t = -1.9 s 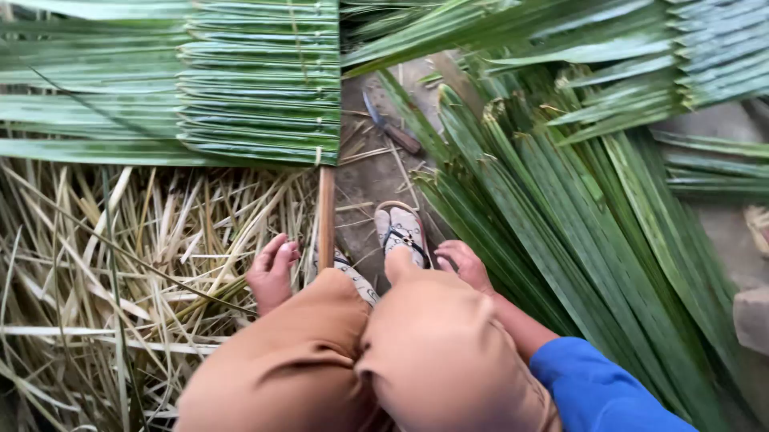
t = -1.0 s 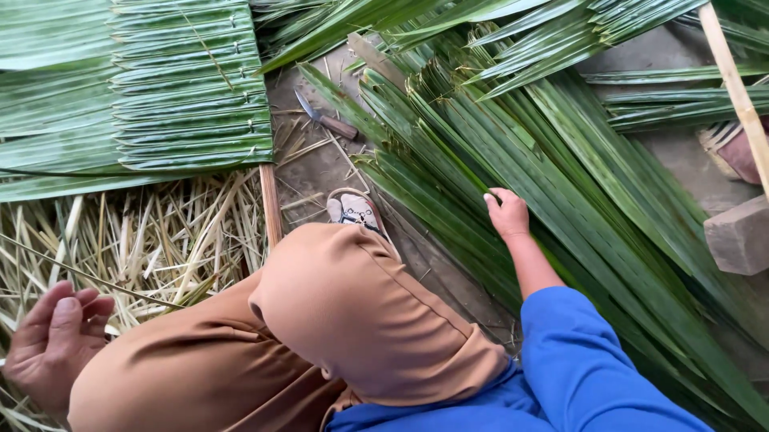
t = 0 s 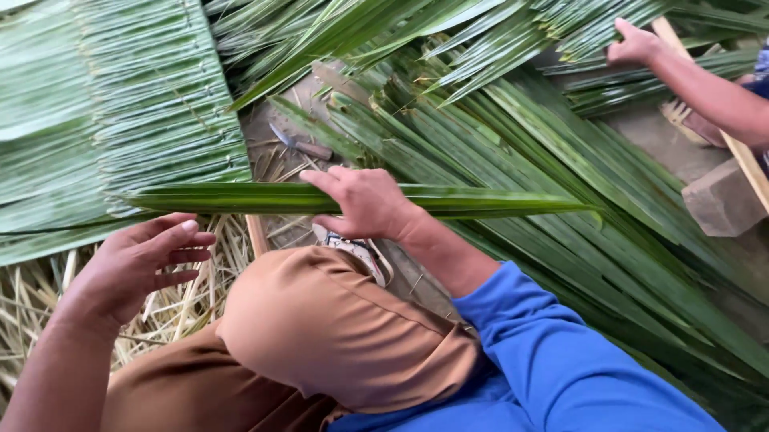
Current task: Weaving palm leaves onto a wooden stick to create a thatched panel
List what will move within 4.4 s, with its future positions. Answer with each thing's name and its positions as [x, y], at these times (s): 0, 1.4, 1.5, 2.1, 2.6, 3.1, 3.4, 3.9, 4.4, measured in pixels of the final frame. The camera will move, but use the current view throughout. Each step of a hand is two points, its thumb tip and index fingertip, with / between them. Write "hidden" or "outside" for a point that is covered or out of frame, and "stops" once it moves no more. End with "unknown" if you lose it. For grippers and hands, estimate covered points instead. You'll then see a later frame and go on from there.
long green palm leaves: [361, 199] [511, 186] [511, 183] [514, 169] [513, 169] [464, 188] [466, 185] [467, 186] [455, 179]
left hand: [183, 225]/[197, 226] [179, 229]/[185, 200] [184, 229]/[190, 203] [196, 241]/[195, 201] [193, 246]/[192, 201] [185, 244]/[184, 205] [185, 245]/[181, 204] [187, 244]/[183, 202] [198, 239]/[196, 204]
right hand: [317, 219]/[305, 171] [500, 185]/[515, 169] [502, 184]/[516, 169] [503, 175]/[507, 168] [496, 171]/[493, 165] [446, 195]/[461, 177] [451, 190]/[459, 184] [451, 190]/[463, 184] [448, 176]/[445, 172]

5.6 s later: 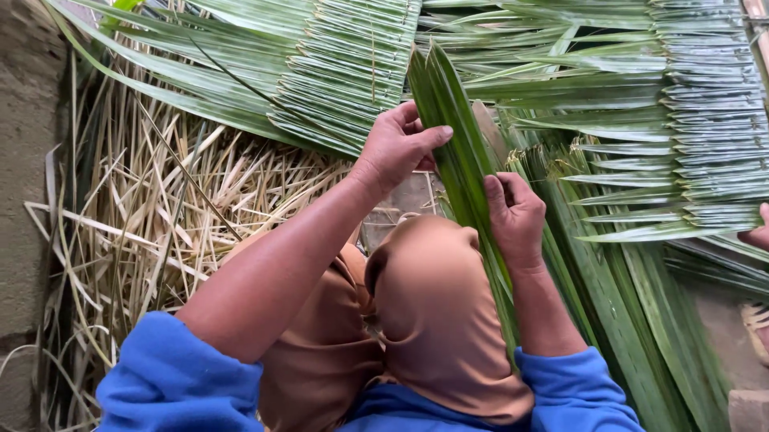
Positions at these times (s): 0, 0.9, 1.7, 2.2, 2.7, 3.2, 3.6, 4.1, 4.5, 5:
long green palm leaves: [473, 192] [466, 186] [429, 204] [405, 200] [405, 202] [399, 199] [398, 199] [400, 200] [400, 198] [392, 199]
left hand: [452, 134]/[444, 118] [427, 102]/[414, 97] [274, 192]/[271, 199] [300, 169]/[296, 178] [313, 163]/[309, 170] [310, 157]/[306, 165] [339, 178]/[334, 184] [380, 191]/[374, 194] [379, 191]/[372, 195] [374, 188]/[369, 192]
right hand: [487, 178]/[485, 184] [457, 199]/[470, 171] [422, 204]/[408, 187] [408, 204]/[401, 189] [405, 201]/[403, 182] [405, 201]/[404, 183] [403, 201]/[400, 183] [404, 200]/[401, 183] [402, 205]/[396, 191] [384, 196]/[389, 195]

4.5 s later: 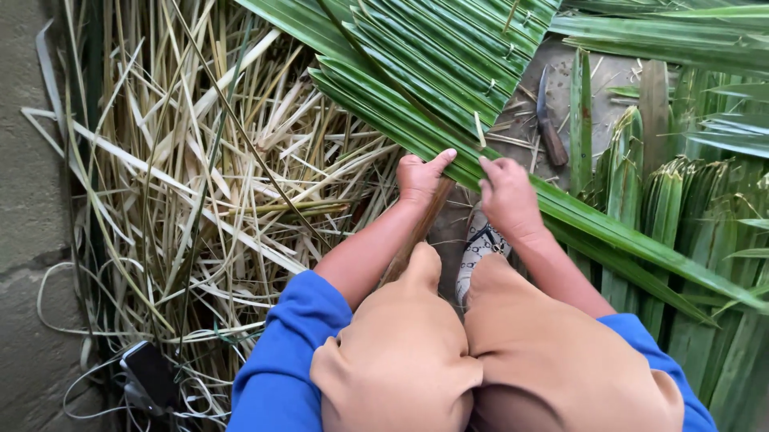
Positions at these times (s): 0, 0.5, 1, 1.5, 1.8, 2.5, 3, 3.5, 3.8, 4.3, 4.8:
long green palm leaves: [481, 172] [468, 168] [442, 155] [368, 119] [327, 102] [312, 128] [317, 104] [313, 88] [316, 78] [322, 74] [323, 60]
thatched leaf panel on wooden stick: [439, 50] [439, 50] [439, 50] [439, 50] [439, 50] [439, 50] [439, 50] [439, 50] [433, 38] [436, 38] [445, 22]
thin stitching strip: [379, 66] [379, 66] [379, 66] [379, 66] [379, 66] [379, 66] [379, 66] [379, 66] [379, 66] [379, 66] [336, 22]
left hand: [453, 154]/[441, 156] [448, 151]/[438, 152] [454, 153]/[438, 169] [429, 136]/[398, 127] [386, 106]/[375, 118] [379, 124]/[362, 127] [392, 104]/[384, 118] [444, 127]/[426, 129] [449, 120]/[428, 119] [452, 120]/[437, 128] [449, 123]/[441, 118]
right hand: [482, 183]/[479, 161] [458, 163]/[463, 159] [465, 145]/[469, 142] [465, 149]/[467, 144] [463, 155]/[466, 148] [464, 164]/[458, 165] [477, 153]/[472, 150] [483, 133]/[483, 133] [470, 134]/[474, 137] [469, 138]/[471, 143] [524, 46]/[528, 39]

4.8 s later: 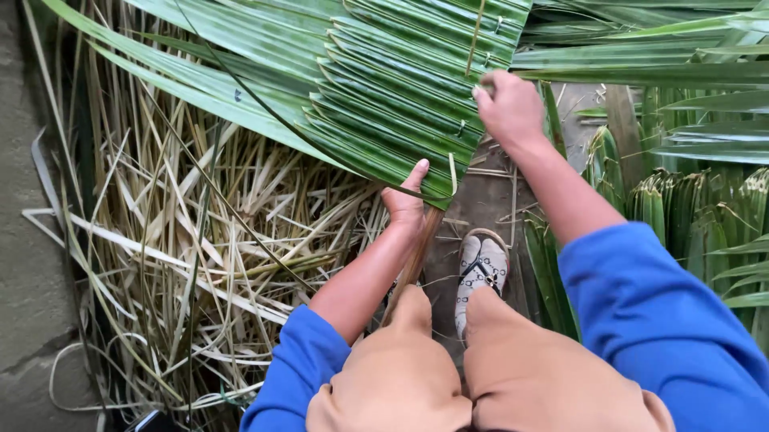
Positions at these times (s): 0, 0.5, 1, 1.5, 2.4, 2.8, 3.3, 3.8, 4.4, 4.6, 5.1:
long green palm leaves: [300, 126] [295, 124] [293, 126] [293, 127] [293, 123] [295, 119] [296, 122] [273, 99] [269, 109] stops
thatched leaf panel on wooden stick: [402, 84] [406, 79] [403, 82] [399, 82] [397, 76] [405, 67] [410, 64] [399, 28] [392, 36] [389, 41] [390, 45]
thin stitching strip: [288, 126] [309, 228] [549, 81] [233, 362] [380, 258] [374, 224] [451, 173] [249, 156] [243, 147] [253, 228] [214, 145]
left hand: [423, 166]/[416, 162] [423, 169]/[414, 166] [428, 158]/[414, 166] [425, 159]/[412, 168] [419, 162]/[409, 169] [420, 162]/[409, 169] [425, 164]/[409, 170] [414, 127]/[396, 135] [411, 135]/[395, 144] [414, 126]/[395, 142] [409, 135]/[393, 142]
right hand: [481, 91]/[484, 84] [470, 71]/[470, 70] [479, 144]/[480, 142] [450, 171]/[448, 169] [440, 176]/[442, 175] [443, 171]/[444, 173] [441, 176]/[443, 176] [447, 159]/[444, 149] [451, 199]/[447, 189] [436, 190]/[431, 188] [417, 181]/[421, 181]

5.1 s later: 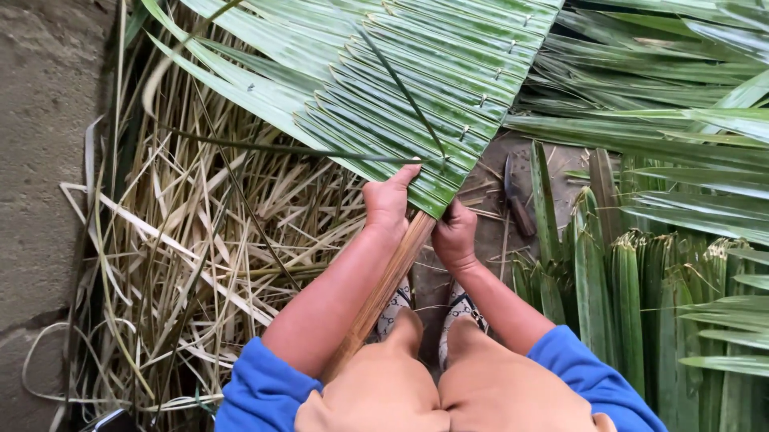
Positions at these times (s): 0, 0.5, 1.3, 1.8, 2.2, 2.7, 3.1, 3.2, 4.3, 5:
long green palm leaves: [298, 122] [297, 123] [300, 134] [313, 153] [320, 150] [321, 151] [314, 150] [315, 153] [309, 148] [312, 144]
thatched leaf panel on wooden stick: [418, 82] [419, 82] [416, 81] [420, 91] [426, 90] [425, 89] [420, 90] [418, 95] [408, 100] [411, 96]
thin stitching strip: [264, 146] [276, 190] [324, 211] [331, 263] [364, 269] [351, 271] [420, 239] [413, 221] [470, 209] [469, 247]
left hand: [423, 163]/[407, 168] [425, 159]/[407, 166] [412, 182]/[396, 188] [419, 193]/[408, 206] [423, 193]/[415, 206] [424, 195]/[414, 205] [417, 197]/[414, 211] [419, 197]/[411, 219] [428, 197]/[417, 200] [428, 192]/[417, 197]
right hand: [425, 206]/[428, 207] [423, 210]/[425, 211] [443, 204]/[451, 195] [441, 209]/[447, 208] [429, 216]/[432, 212] [437, 234]/[433, 231] [559, 326]/[568, 306] [703, 339]/[705, 328] [447, 142]/[444, 140] [448, 208]/[447, 197]

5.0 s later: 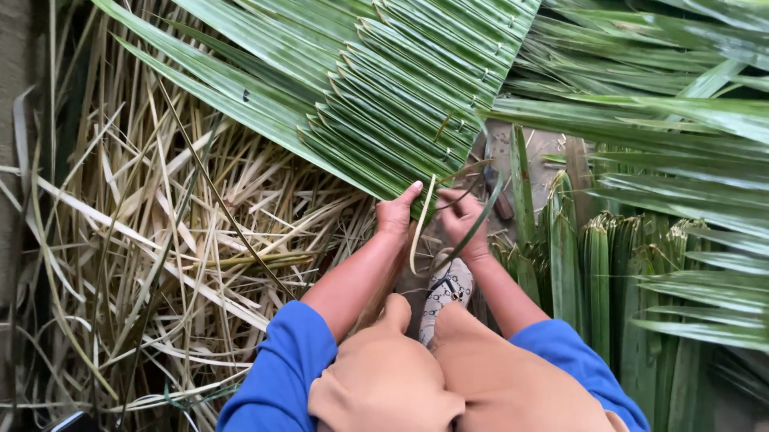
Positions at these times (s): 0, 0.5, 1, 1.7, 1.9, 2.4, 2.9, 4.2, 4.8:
long green palm leaves: [298, 132] [303, 130] [303, 126] [304, 126] [305, 122] [305, 128] [311, 122] [305, 123] [304, 123]
thin stitching strip: [463, 240] [438, 214] [447, 168] [474, 150] [428, 108] [464, 94] [429, 229] [413, 275] [406, 257]
left hand: [420, 184]/[408, 188] [421, 188]/[407, 193] [427, 185]/[416, 192] [428, 187]/[420, 196] [427, 188]/[416, 196] [429, 191]/[418, 201] [436, 187]/[421, 196] [426, 190]/[413, 199] [428, 182]/[413, 186]
right hand: [442, 200]/[442, 189] [415, 250]/[414, 250] [431, 212]/[430, 214] [428, 208]/[432, 208] [424, 224]/[426, 224] [430, 223]/[430, 213] [422, 268]/[417, 257] [423, 248]/[414, 242] [407, 256]/[417, 273]

